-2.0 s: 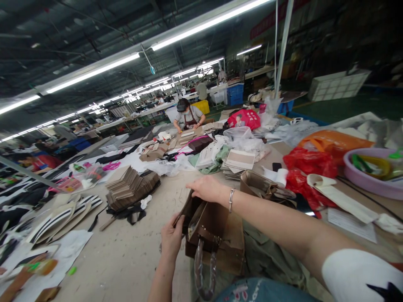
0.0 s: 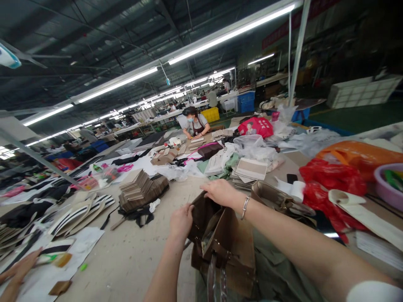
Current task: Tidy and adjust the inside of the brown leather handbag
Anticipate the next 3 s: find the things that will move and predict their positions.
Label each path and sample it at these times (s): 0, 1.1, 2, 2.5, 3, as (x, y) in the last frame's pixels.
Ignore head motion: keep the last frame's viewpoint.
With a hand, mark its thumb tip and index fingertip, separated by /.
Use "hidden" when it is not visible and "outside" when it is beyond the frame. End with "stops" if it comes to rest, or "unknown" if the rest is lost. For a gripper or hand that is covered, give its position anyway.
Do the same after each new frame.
brown leather handbag: (215, 232) (215, 232) (213, 230) (213, 235) (214, 223)
left hand: (192, 207)/(193, 208) (194, 208)/(194, 212) (200, 198)/(200, 202) (200, 201)/(199, 202) unknown

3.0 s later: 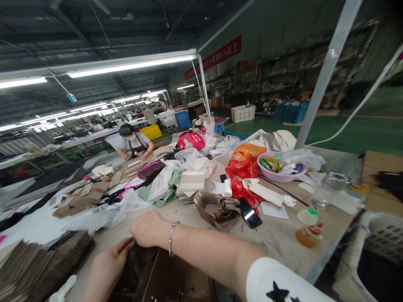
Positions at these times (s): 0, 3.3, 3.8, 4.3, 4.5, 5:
brown leather handbag: (150, 275) (149, 262) (150, 255) (143, 266) (144, 276) (159, 280)
right hand: (139, 235)/(139, 236) (139, 238)/(141, 238) (131, 241)/(136, 237) unknown

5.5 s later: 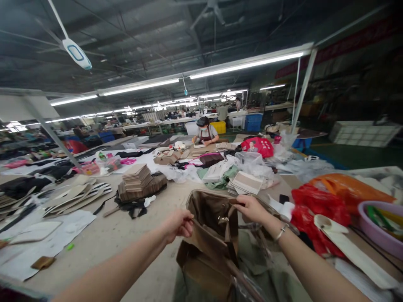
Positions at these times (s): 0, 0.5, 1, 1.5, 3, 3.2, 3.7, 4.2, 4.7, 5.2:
brown leather handbag: (213, 231) (215, 245) (212, 247) (209, 246) (208, 243) (207, 242) (210, 240) (211, 237) (211, 235) (211, 239)
right hand: (235, 205)/(236, 210) (235, 215)/(230, 212) (234, 217)/(228, 216) (223, 214)/(222, 216) (218, 212)/(217, 203) (216, 211)/(214, 206) (217, 208)/(217, 210) (218, 208)/(220, 209) (219, 202)/(218, 203) (213, 202)/(216, 203)

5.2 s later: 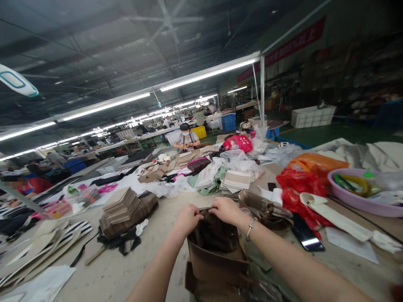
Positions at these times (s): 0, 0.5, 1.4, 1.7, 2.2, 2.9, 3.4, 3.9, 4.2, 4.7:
brown leather handbag: (217, 252) (217, 251) (218, 253) (215, 251) (212, 245) stops
left hand: (201, 216)/(199, 218) (196, 211)/(196, 216) (199, 221)/(191, 211) (190, 235)/(189, 212) (198, 222)/(192, 211) (192, 208)/(192, 209) (192, 207)/(192, 207) (192, 207)/(191, 208) (194, 220)/(189, 209) (188, 219)/(191, 213)
right hand: (210, 210)/(213, 210) (210, 211)/(214, 212) (204, 212)/(208, 212) (206, 212)/(211, 211) (207, 213)/(213, 214) (206, 212)/(214, 216) (202, 218)/(204, 212) (196, 209)/(205, 210) (198, 206)/(205, 208) (201, 212)/(208, 215)

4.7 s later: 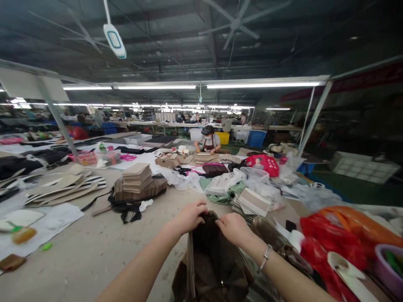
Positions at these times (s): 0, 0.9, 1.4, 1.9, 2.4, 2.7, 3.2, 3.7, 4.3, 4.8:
brown leather handbag: (218, 260) (220, 264) (221, 264) (217, 267) (217, 268) (217, 268) (219, 267) (220, 268) (215, 268) (214, 270)
left hand: (202, 221)/(207, 216) (210, 216)/(208, 218) (211, 217)/(210, 215) (205, 223)/(206, 214) (209, 220)/(209, 219) (208, 215)/(207, 218) (207, 215)/(206, 217) (208, 215)/(207, 216) (203, 219)/(204, 219) (203, 220)/(202, 222)
right hand: (217, 220)/(223, 226) (217, 219)/(221, 220) (217, 215)/(221, 218) (217, 216)/(219, 218) (216, 215)/(218, 218) (214, 214)/(218, 219) (214, 223)/(213, 210) (215, 213)/(215, 215) stops

